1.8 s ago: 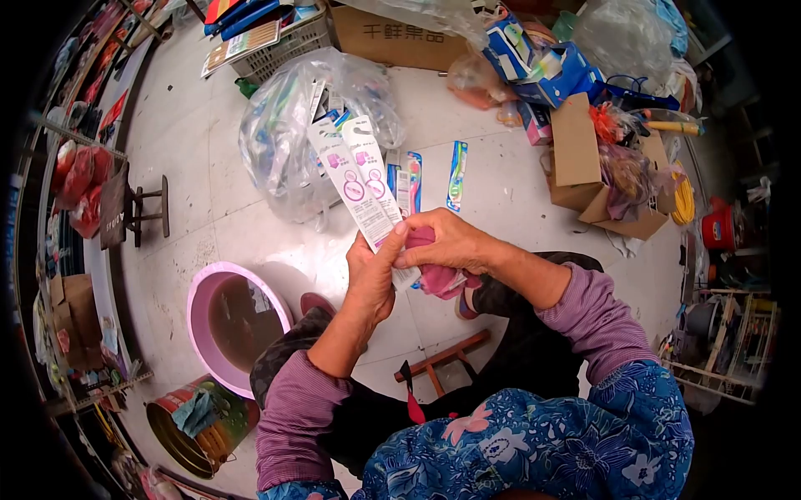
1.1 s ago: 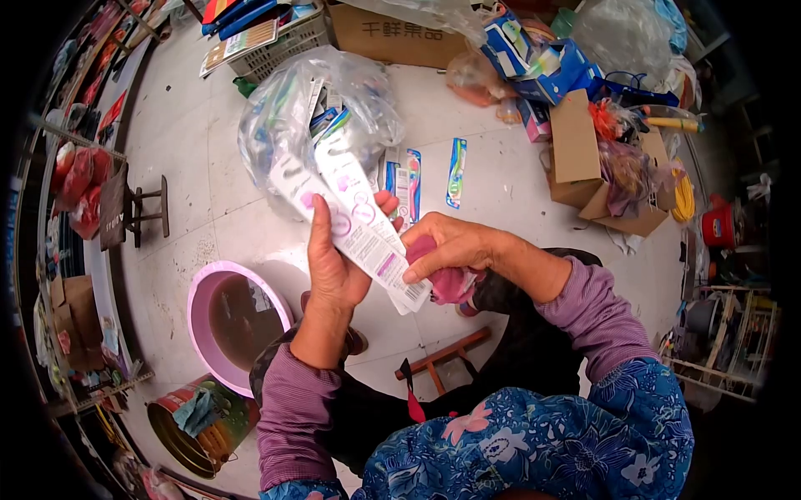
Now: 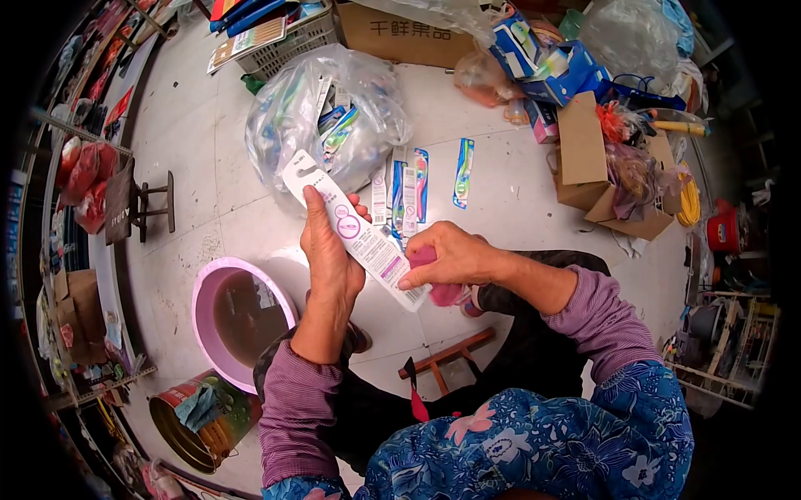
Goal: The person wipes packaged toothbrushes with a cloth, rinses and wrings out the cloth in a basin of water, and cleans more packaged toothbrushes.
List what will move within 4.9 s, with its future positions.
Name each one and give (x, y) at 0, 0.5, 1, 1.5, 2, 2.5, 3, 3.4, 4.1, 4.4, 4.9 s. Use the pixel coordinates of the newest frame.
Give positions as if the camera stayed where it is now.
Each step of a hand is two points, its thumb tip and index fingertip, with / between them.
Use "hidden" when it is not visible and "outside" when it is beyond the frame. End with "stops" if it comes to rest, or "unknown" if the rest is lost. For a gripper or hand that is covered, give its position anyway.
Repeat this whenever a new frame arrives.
pink cloth: (442, 284) (447, 295) (448, 296) (425, 217) (358, 157) (413, 238) (429, 268) (424, 277) (416, 285) (412, 287) (410, 292)
pair of packaged toothbrushes with white backs: (355, 230) (370, 239) (374, 240) (374, 178) (329, 122) hidden hidden hidden hidden hidden hidden
left hand: (300, 191)/(339, 190) (329, 186)/(359, 195) (336, 186)/(369, 195) (345, 198)/(346, 192) (344, 205)/(347, 199) (402, 235)/(412, 229) (448, 281)/(454, 274) (439, 280)/(444, 274) stops
right hand: (405, 287)/(416, 275) (410, 300)/(401, 287) (408, 294)/(396, 282) (389, 209)/(394, 205) (327, 142)/(338, 141) (404, 234)/(405, 230) (419, 253)/(421, 249) (417, 267)/(423, 256) (402, 275)/(413, 259) (402, 277)/(413, 258) (403, 280)/(407, 267)

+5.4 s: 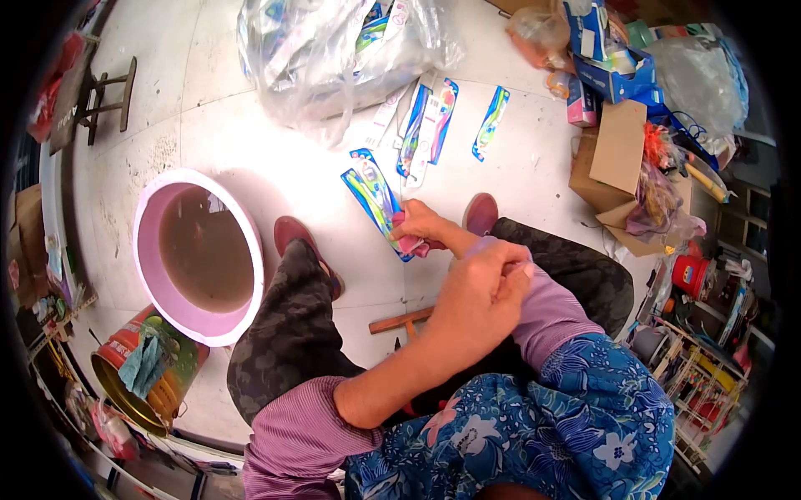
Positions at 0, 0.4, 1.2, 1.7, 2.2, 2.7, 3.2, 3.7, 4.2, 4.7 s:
pink cloth: (409, 240) (495, 178) (527, 263) (557, 288) (615, 226) (608, 147) (586, 190) (616, 122) (552, 215) (576, 185)
pair of packaged toothbrushes, green and purple: (377, 201) (488, 100) (606, 175) (654, 236) (655, 276) (704, 324) (699, 336) (667, 281) (613, 242) (650, 253)
left hand: (526, 273)/(522, 261) (473, 167)/(423, 134) (486, 151)/(493, 148) (526, 188)/(509, 167) (539, 218)/(540, 189) (548, 301)/(563, 249) (538, 307)/(556, 262) (528, 268)/(529, 218) (531, 238)/(488, 148) (531, 242)/(518, 208)
right hand: (398, 237)/(402, 225) (460, 168)/(459, 144) (511, 236)/(507, 198) (539, 277)/(523, 230) (602, 235)/(630, 163) (580, 152)/(601, 142) (575, 174)/(597, 168) (598, 108)/(598, 108) (533, 171)/(526, 154) (581, 138)/(566, 132)

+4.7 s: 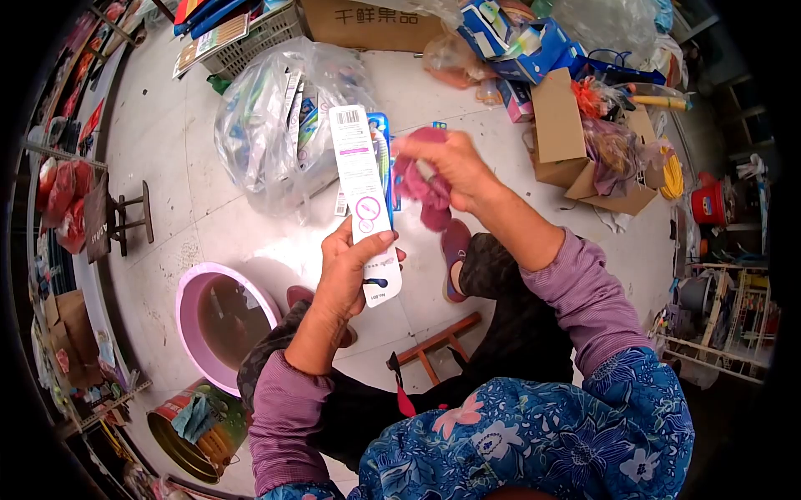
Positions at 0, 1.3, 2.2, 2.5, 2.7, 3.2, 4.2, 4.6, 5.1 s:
pink cloth: (424, 181) (422, 219) (413, 235) (438, 194) (443, 213) (445, 212) (459, 107) (395, 159) (410, 215)
pair of packaged toothbrushes, green and purple: (365, 203) (338, 196) (331, 186) (354, 188) (376, 248) (422, 263) (368, 214) (413, 248) (366, 194)
left hand: (393, 238)/(389, 218) (375, 220)/(368, 210) (361, 212)/(368, 193) (351, 230)/(361, 201) (303, 195)/(366, 208) (401, 297)/(431, 262) (383, 271)/(402, 251) (417, 298)/(431, 273) (384, 254)/(366, 214)
right hand: (401, 148)/(401, 148) (388, 210)/(390, 206) (386, 257)/(387, 231) (435, 235)/(414, 200) (460, 236)/(435, 206) (454, 215)/(436, 212) (453, 96)/(448, 84) (398, 163)/(388, 153) (377, 189)/(385, 177)

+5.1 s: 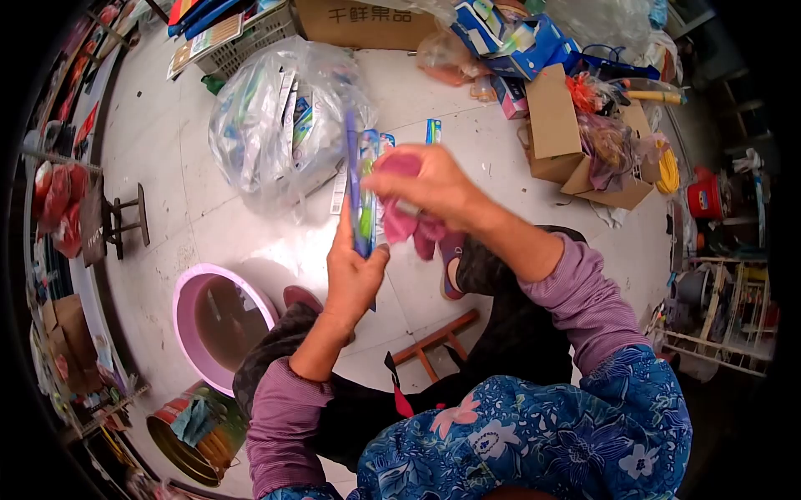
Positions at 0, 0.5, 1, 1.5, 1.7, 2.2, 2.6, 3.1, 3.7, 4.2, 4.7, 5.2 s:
pink cloth: (407, 210) (408, 211) (413, 196) (382, 245) (385, 167) (440, 118) (389, 172) (384, 213) (410, 214) (454, 120) (403, 219) (421, 215)
pair of packaged toothbrushes, green and purple: (362, 190) (366, 211) (372, 200) (376, 193) (380, 210) (363, 198) (375, 213) (391, 230) (380, 196) (349, 182) (355, 150) (368, 179)
left hand: (381, 251)/(362, 211) (402, 241)/(378, 219) (364, 222)/(384, 216) (393, 261)/(389, 235) (405, 263)/(401, 228) (385, 251)/(384, 217) (398, 265)/(399, 227) (411, 272)/(410, 239) (401, 264)/(405, 229) (387, 246)/(384, 218) (384, 226)/(348, 178) (387, 230)/(364, 195)
right hand: (373, 184)/(381, 172) (381, 200)/(371, 176) (392, 176)/(387, 151) (375, 240)/(366, 231) (386, 163)/(383, 155) (486, 64)/(429, 75) (376, 197)/(364, 163) (379, 217)/(375, 201) (404, 182)/(405, 163) (447, 88)/(447, 88) (362, 207)/(361, 181) (382, 197)/(365, 186)

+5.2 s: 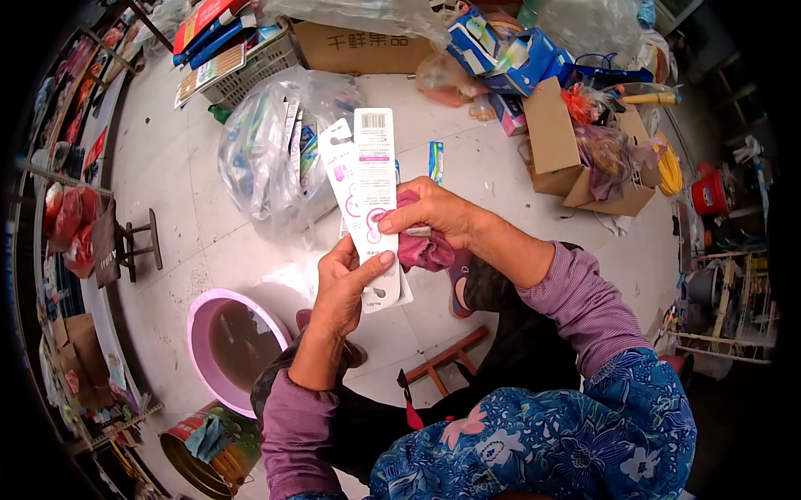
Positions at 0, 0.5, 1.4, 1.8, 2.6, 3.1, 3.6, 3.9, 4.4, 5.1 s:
pink cloth: (422, 241) (410, 271) (393, 223) (400, 158) (418, 250) (411, 253) (379, 206) (329, 163) (336, 214) (237, 353)
pair of packaged toothbrushes, green and purple: (370, 209) (368, 199) (400, 242) (410, 237) (368, 208) (366, 209) (339, 192) (294, 141) hidden hidden
left hand: (390, 256)/(368, 223) (391, 258)/(385, 239) (413, 285)/(404, 272) (419, 287)/(413, 274) (394, 258)/(381, 229) (394, 255)/(373, 226) (354, 245)/(329, 228) (352, 242)/(332, 226) (330, 222)/(324, 209) (223, 348)/(222, 350)
right hand: (384, 226)/(368, 216) (384, 248)/(376, 232) (385, 195)/(385, 192) (400, 164)/(399, 159) (378, 244)/(379, 246) (374, 240)/(368, 234) (336, 195)/(343, 188) (300, 147)/(312, 147) (327, 157)/(309, 187) (362, 252)/(361, 250)

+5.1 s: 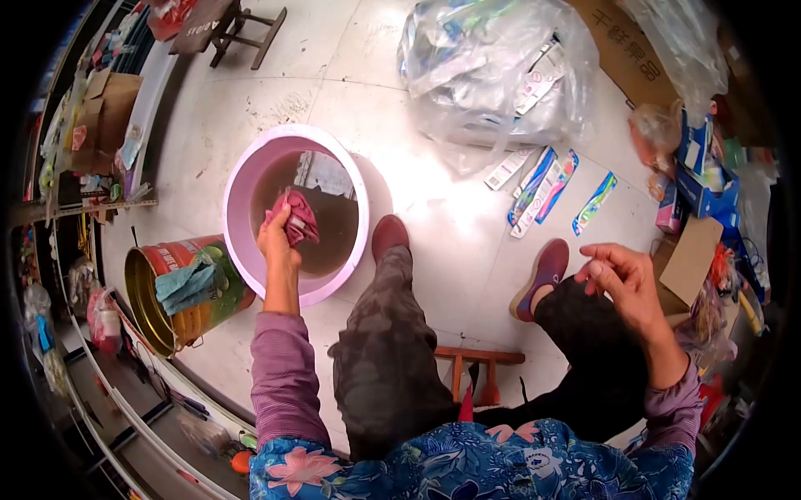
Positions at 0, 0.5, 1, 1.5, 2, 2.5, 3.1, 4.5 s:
pink cloth: (295, 219) (306, 220) (297, 197) (275, 219) (284, 216) (294, 214) (364, 166) (228, 211)
left hand: (285, 204)/(277, 202) (315, 225)/(298, 209) (273, 218)/(287, 199) (268, 214)/(279, 200) (270, 212)/(279, 200) (274, 207)/(284, 197) (366, 173)/(362, 151) (218, 203)/(220, 213)
right hand: (594, 265)/(582, 255) (521, 245)/(517, 239) (288, 200)/(296, 171) (271, 238)/(264, 212) (263, 213)/(271, 211) (287, 186)/(289, 189) (400, 149)/(392, 158) (467, 180)/(457, 186)

